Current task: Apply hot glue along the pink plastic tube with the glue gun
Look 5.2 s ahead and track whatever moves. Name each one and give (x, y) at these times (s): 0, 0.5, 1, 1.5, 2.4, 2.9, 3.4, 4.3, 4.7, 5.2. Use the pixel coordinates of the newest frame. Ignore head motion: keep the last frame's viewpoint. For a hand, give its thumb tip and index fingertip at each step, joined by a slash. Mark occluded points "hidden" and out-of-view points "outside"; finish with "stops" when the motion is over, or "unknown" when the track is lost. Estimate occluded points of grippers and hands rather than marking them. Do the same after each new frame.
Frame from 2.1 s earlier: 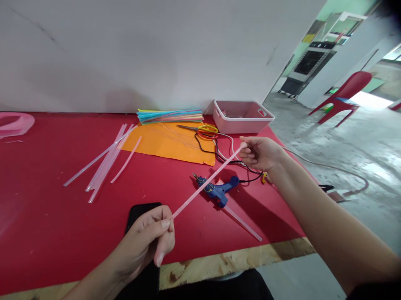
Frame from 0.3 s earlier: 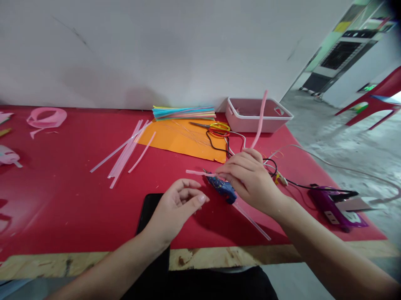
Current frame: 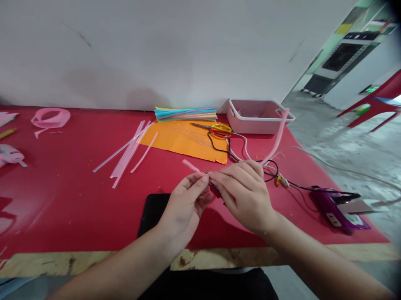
long pink plastic tube: (261, 165) (223, 197) (185, 220) (189, 234) (186, 224) (167, 220) (183, 211) (180, 215) stops
blue hot glue gun: (216, 189) (216, 189) (216, 189) (216, 189) (216, 189) (228, 192) (254, 183) (247, 187) stops
left hand: (211, 175)/(200, 178) (208, 172)/(198, 175) (207, 162)/(197, 163) (218, 178)/(211, 174) (215, 178)/(210, 180) (205, 173)/(196, 178) (204, 179)/(198, 183) (208, 184)/(202, 185) stops
right hand: (218, 179)/(208, 178) (213, 197)/(203, 183) (220, 181)/(218, 182) (211, 160)/(216, 167) (211, 160)/(214, 166) (248, 192)/(225, 182) (238, 184)/(235, 177) (236, 189)/(234, 184) stops

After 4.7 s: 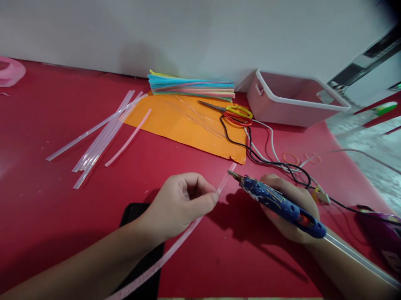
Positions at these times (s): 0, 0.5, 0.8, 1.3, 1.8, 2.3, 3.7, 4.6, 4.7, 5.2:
long pink plastic tube: (170, 253) (169, 255) (169, 254) (167, 256) (169, 256) (166, 259) (174, 260) (191, 263) (193, 263) (194, 262)
blue hot glue gun: (282, 207) (283, 207) (283, 208) (282, 209) (282, 212) (282, 214) (291, 222) (289, 219) (289, 218) (284, 211)
left hand: (221, 199)/(211, 200) (221, 200)/(212, 200) (221, 201)/(212, 200) (220, 201)/(210, 200) (220, 204)/(212, 200) (221, 203)/(212, 200) (219, 201)/(210, 197) (204, 195)/(206, 202) (208, 194)/(207, 198) (219, 199)/(210, 197)
right hand: (258, 200)/(259, 198) (258, 200)/(259, 197) (257, 202)/(259, 197) (257, 204)/(258, 199) (256, 206)/(256, 201) (257, 208)/(256, 204) (263, 213)/(261, 208) (265, 209)/(262, 205) (264, 209)/(262, 205) (260, 202)/(260, 198)

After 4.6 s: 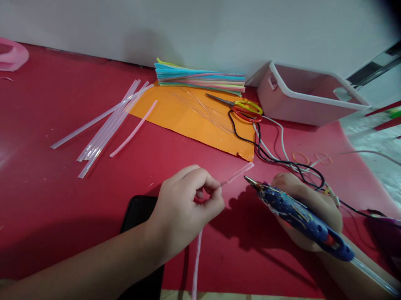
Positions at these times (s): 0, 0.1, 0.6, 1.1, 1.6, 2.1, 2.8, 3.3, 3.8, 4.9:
long pink plastic tube: (197, 258) (200, 258) (201, 257) (201, 257) (205, 256) (205, 256) (202, 257) (192, 258) stops
blue hot glue gun: (302, 220) (301, 219) (295, 211) (297, 215) (300, 217) (299, 221) (295, 225) (302, 213) (292, 214) (302, 221)
left hand: (211, 190)/(214, 198) (215, 190)/(214, 194) (227, 196)/(218, 193) (236, 199)/(227, 196) (239, 199)/(232, 196) (239, 198)/(231, 196) (239, 201)/(227, 194) (231, 193)/(223, 190) (230, 195)/(224, 193) (228, 196)/(223, 193)
right hand: (275, 208)/(272, 204) (273, 208)/(272, 204) (268, 201)/(270, 197) (270, 201)/(274, 201) (269, 203)/(273, 204) (268, 208)/(270, 208) (269, 210)/(267, 209) (271, 200)/(277, 199) (267, 204)/(268, 200) (273, 206)/(272, 203)

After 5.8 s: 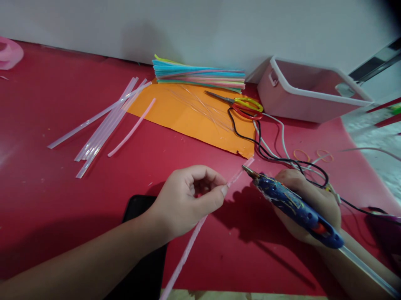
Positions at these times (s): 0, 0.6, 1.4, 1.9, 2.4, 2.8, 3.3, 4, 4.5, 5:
right hand: (271, 199)/(273, 195) (270, 199)/(273, 194) (269, 200)/(271, 196) (268, 200)/(271, 198) (268, 202)/(271, 199) (268, 201)/(270, 199) (267, 201)/(269, 200) stops

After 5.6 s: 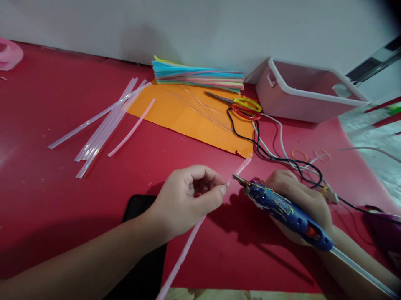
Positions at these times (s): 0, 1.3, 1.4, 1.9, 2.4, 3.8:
long pink plastic tube: (182, 256) (189, 257) (190, 260) (186, 263) (172, 275) (160, 267)
blue hot glue gun: (287, 213) (251, 189) stops
left hand: (227, 193)/(223, 191) (220, 190)/(222, 196) (223, 196)/(226, 204) (230, 207)/(234, 210) (242, 212)/(240, 213) (237, 208)/(238, 210)
right hand: (264, 205)/(262, 201) (274, 194)/(254, 178) (276, 192)/(263, 179) (264, 203)/(264, 203) (253, 212)/(253, 217) (273, 199)/(274, 210)

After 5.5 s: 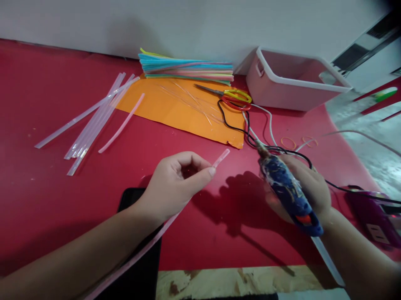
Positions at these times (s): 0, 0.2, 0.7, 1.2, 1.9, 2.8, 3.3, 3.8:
long pink plastic tube: (154, 241) (161, 242) (163, 242) (156, 242) (155, 241) (153, 242) (152, 243) (150, 245)
blue hot glue gun: (288, 192) (282, 196) (277, 196) (279, 197) (275, 200) (280, 200) (273, 199) (270, 204)
left hand: (217, 171)/(207, 177) (218, 178)/(209, 181) (220, 182)/(210, 184) (220, 183)/(212, 183) (220, 179)/(212, 183) (219, 178)/(213, 180) stops
right hand: (264, 186)/(265, 187) (262, 188)/(261, 189) (263, 189)/(257, 187) (260, 187)/(257, 189) (258, 191)/(257, 193) (261, 187)/(258, 192) (258, 190)/(256, 192) (256, 191)/(251, 193)

